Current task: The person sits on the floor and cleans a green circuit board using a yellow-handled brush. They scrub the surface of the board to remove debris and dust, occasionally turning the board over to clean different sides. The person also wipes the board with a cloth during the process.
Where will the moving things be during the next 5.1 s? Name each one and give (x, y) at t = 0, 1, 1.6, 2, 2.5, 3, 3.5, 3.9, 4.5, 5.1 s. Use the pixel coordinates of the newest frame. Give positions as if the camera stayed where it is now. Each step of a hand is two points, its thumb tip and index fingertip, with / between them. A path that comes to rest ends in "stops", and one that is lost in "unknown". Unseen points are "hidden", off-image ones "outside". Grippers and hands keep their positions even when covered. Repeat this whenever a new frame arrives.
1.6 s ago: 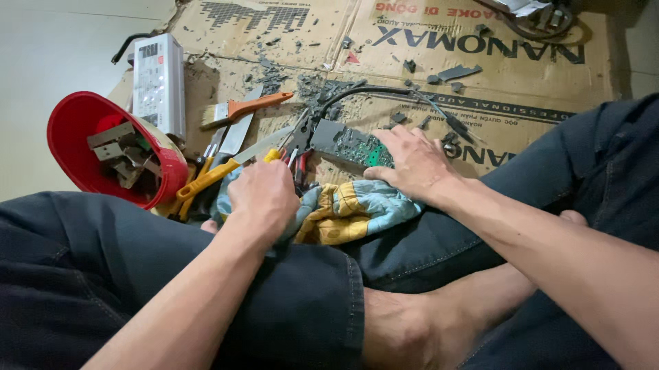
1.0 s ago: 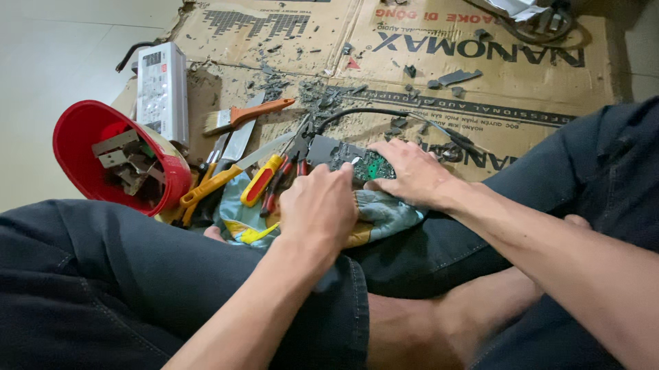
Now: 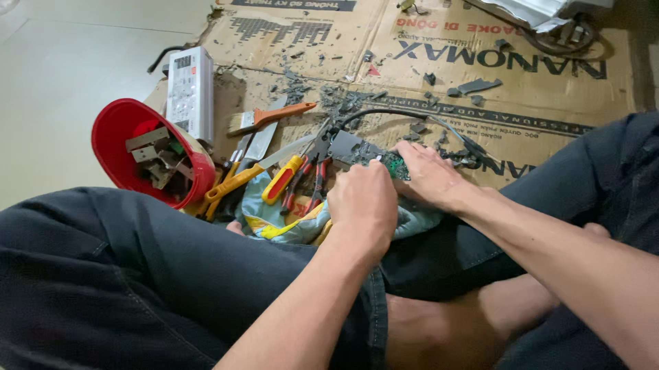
flat screwdriver with amber handle: (376, 160) (376, 161) (365, 172) (371, 175) (372, 174) (375, 169) (392, 163) (401, 157) stops
left hand: (375, 177)/(373, 177) (370, 176)/(373, 173) (360, 190)/(367, 178) (362, 200)/(371, 181) (361, 192)/(375, 181) (367, 188)/(379, 177) (388, 179)/(399, 169) (400, 175)/(406, 185) (400, 173)/(399, 172) (398, 170)/(404, 164)
right hand: (400, 181)/(391, 155) (376, 170)/(385, 160) (385, 153)/(384, 157) (390, 154)/(387, 157) (379, 179)/(391, 162) (391, 163)/(408, 160) (397, 169)/(407, 178) (398, 170)/(404, 183) (391, 175)/(405, 176) (395, 170)/(408, 171)

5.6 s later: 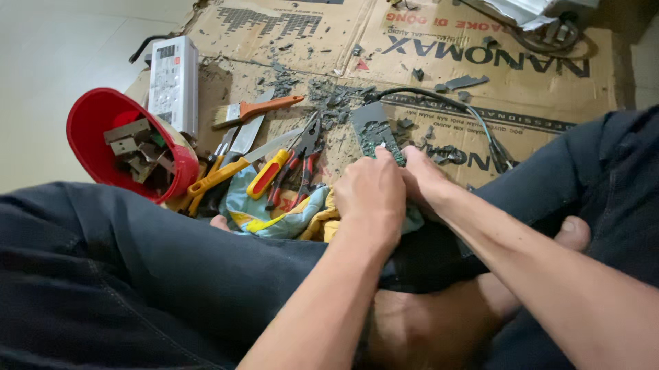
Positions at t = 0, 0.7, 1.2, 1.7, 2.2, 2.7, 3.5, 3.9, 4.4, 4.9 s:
flat screwdriver with amber handle: (382, 146) (384, 155) (378, 156) (384, 158) (381, 152) (384, 155) (375, 146) (381, 156) (370, 153) (372, 153)
left hand: (381, 163)/(380, 158) (377, 172)/(380, 172) (370, 181)/(373, 168) (379, 173)/(382, 181) (380, 175)/(378, 160) (381, 174)/(383, 175) (376, 163)/(373, 164) (375, 172)/(378, 184) (366, 172)/(369, 163) (367, 177)/(368, 161)

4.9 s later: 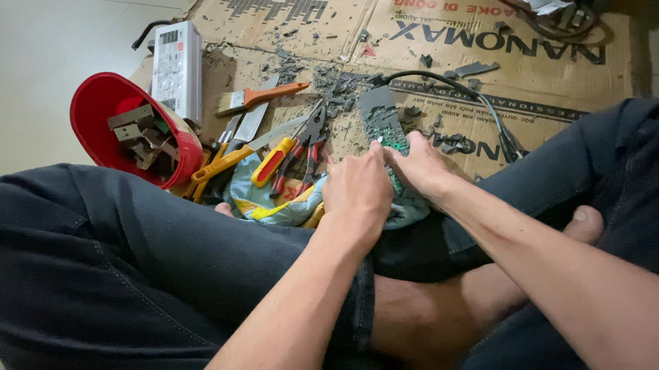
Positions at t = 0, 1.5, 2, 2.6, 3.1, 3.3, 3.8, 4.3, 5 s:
left hand: (373, 165)/(374, 149) (379, 147)/(376, 153) (380, 148)/(378, 160) (359, 168)/(365, 152) (362, 164)/(372, 153) (359, 163)/(373, 152) (361, 163)/(374, 155) (372, 155)/(379, 155) (369, 148)/(370, 143)

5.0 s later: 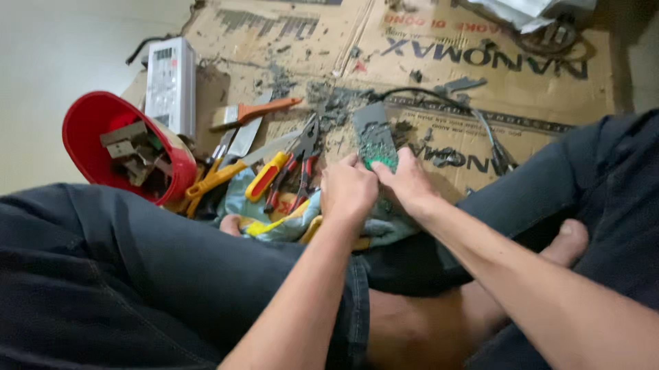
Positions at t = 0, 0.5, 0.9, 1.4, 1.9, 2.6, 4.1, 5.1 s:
left hand: (361, 160)/(363, 155) (357, 180)/(363, 166) (361, 186)/(363, 171) (361, 176)/(358, 169) (368, 168)/(370, 178) (362, 181)/(360, 164) (376, 173)/(372, 183) (376, 171)/(375, 182)
right hand: (375, 164)/(395, 163) (374, 162)/(395, 157) (373, 163)/(396, 157) (374, 160)/(396, 157) (370, 167)/(389, 163) (375, 162)/(397, 159) (368, 167)/(391, 163) (372, 178)/(393, 164)

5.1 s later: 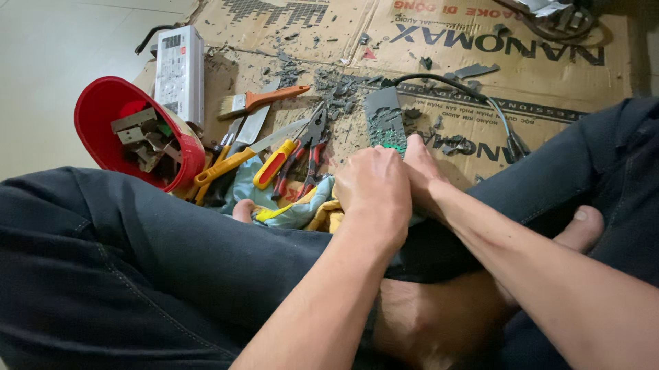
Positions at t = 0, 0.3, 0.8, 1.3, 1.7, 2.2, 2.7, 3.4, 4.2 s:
flat screwdriver with amber handle: hidden hidden hidden hidden (379, 153) (377, 167) (377, 162) hidden hidden
left hand: (384, 159)/(383, 171) (384, 160)/(381, 165) (381, 156)/(380, 166) (380, 153)/(387, 173) (386, 156)/(393, 152) (372, 156)/(370, 149) (374, 156)/(378, 143) (374, 152)/(375, 163) (381, 158)/(380, 165)
right hand: (380, 167)/(401, 154) (380, 166)/(404, 153) (376, 169)/(403, 157) (382, 150)/(407, 145) (384, 151)/(408, 144) (384, 149)/(407, 145) (386, 150)/(407, 146) (385, 149)/(405, 148) (393, 153)/(404, 153)

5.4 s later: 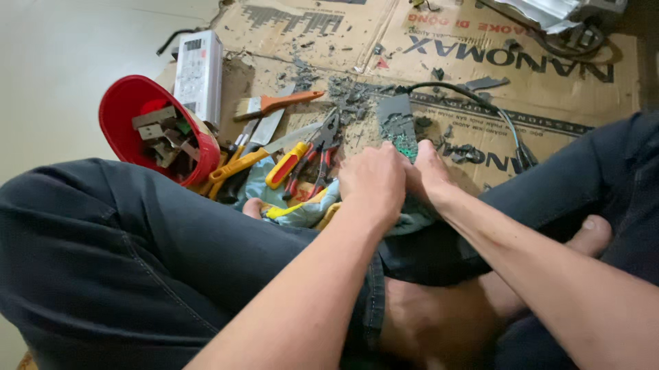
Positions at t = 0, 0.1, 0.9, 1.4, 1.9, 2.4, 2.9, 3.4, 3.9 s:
flat screwdriver with amber handle: hidden hidden hidden hidden hidden (365, 152) (360, 153) (344, 188) (344, 188)
left hand: (388, 156)/(390, 163) (388, 158)/(384, 161) (385, 152)/(382, 156) (388, 154)/(389, 153) (380, 168)/(377, 172) (366, 165)/(368, 154) (361, 167)/(363, 159) (303, 152)/(296, 152) (283, 148)/(279, 147)
right hand: (395, 153)/(413, 152) (395, 154)/(413, 151) (392, 151)/(409, 152) (395, 154)/(411, 154) (385, 156)/(411, 153) (386, 138)/(410, 141) (389, 145)/(417, 123) (396, 162)/(414, 165) (403, 154)/(418, 143)

